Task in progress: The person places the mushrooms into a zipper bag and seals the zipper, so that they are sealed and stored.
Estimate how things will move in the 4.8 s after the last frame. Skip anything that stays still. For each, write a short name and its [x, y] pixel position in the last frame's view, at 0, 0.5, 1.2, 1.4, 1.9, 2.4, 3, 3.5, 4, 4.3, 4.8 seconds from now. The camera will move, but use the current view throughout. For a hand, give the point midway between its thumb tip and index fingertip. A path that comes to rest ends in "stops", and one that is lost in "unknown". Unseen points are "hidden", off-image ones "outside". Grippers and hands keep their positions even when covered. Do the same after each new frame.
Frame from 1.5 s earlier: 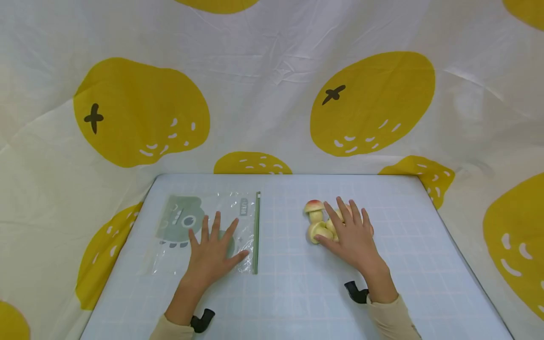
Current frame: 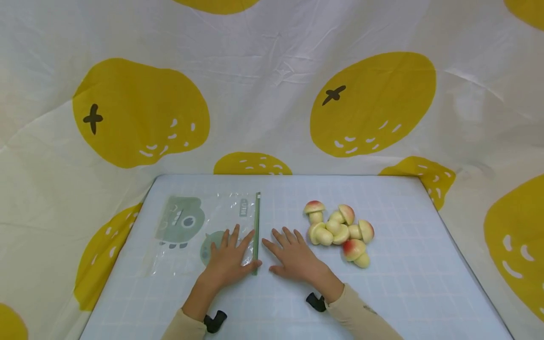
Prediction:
left hand: [256, 249] [258, 252] [251, 251] [250, 251] [246, 249] stops
right hand: [265, 257] [262, 264] [263, 262] [262, 261] [262, 261] [263, 262] [263, 262] [262, 262] [264, 253] [273, 247] [305, 231]

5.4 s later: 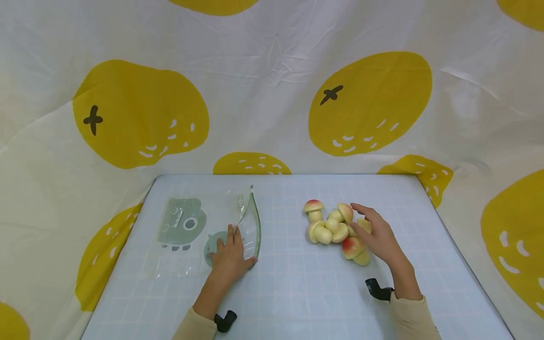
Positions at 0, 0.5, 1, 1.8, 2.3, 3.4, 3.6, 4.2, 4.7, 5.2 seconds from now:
cream toy mushroom with red-tipped cap: [362, 228] [362, 228] [362, 228] [360, 229] [362, 229] [348, 214] [335, 216] [292, 214] [272, 215] [254, 220]
right hand: [353, 217] [371, 213] [367, 225] [365, 228] [367, 228] [356, 214] [343, 214] [298, 213] [276, 215] [256, 219]

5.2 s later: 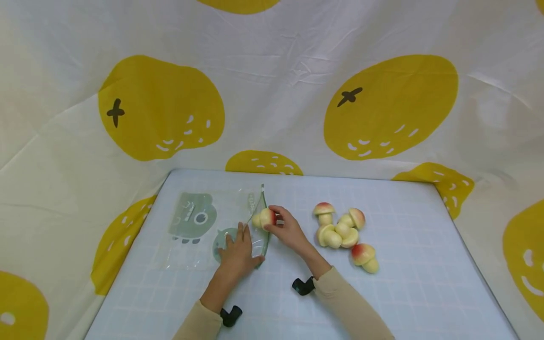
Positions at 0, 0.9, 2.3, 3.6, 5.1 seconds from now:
cream toy mushroom with red-tipped cap: [264, 219] [258, 213] [228, 202] stops
right hand: [266, 218] [257, 212] [245, 210] [277, 218] [373, 231]

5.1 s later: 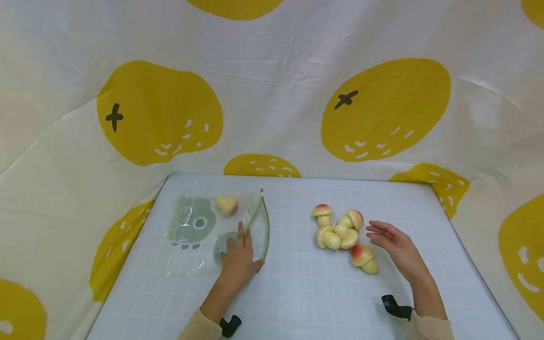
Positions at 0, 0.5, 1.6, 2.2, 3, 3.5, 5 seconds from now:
cream toy mushroom with red-tipped cap: [364, 259] [364, 259] [364, 258] [368, 251] [347, 225] [318, 212] [265, 220]
right hand: [372, 232] [374, 244] [368, 254] [374, 249] [352, 223] [322, 210] [263, 218]

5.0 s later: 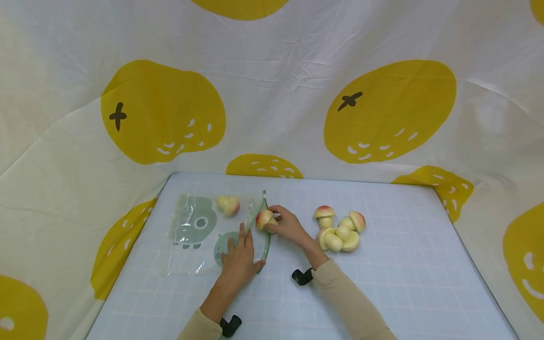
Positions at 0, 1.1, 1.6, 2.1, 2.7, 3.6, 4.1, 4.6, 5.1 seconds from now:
cream toy mushroom with red-tipped cap: [229, 205] [229, 205] [209, 206] [202, 206] stops
cream toy mushroom with red-tipped cap: [267, 221] [244, 212] [229, 214] [222, 215] stops
right hand: [265, 219] [255, 216] [246, 220] [239, 217] [259, 219] [291, 224] [322, 216] [356, 203] [367, 207]

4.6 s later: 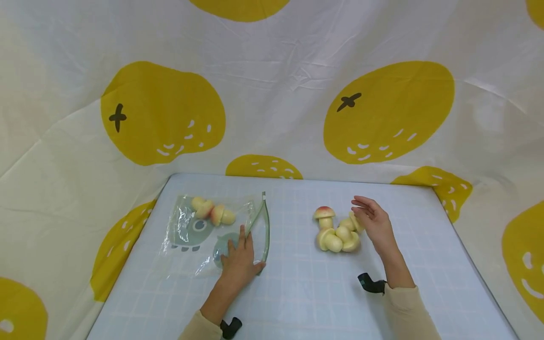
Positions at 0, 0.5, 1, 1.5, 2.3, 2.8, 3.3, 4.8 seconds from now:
cream toy mushroom with red-tipped cap: [351, 223] [351, 223] [351, 223] [352, 223] [354, 217] [346, 212] [327, 213] [268, 222]
right hand: [355, 204] [367, 207] [360, 217] [358, 219] [362, 213] [355, 208] [334, 209] [271, 218]

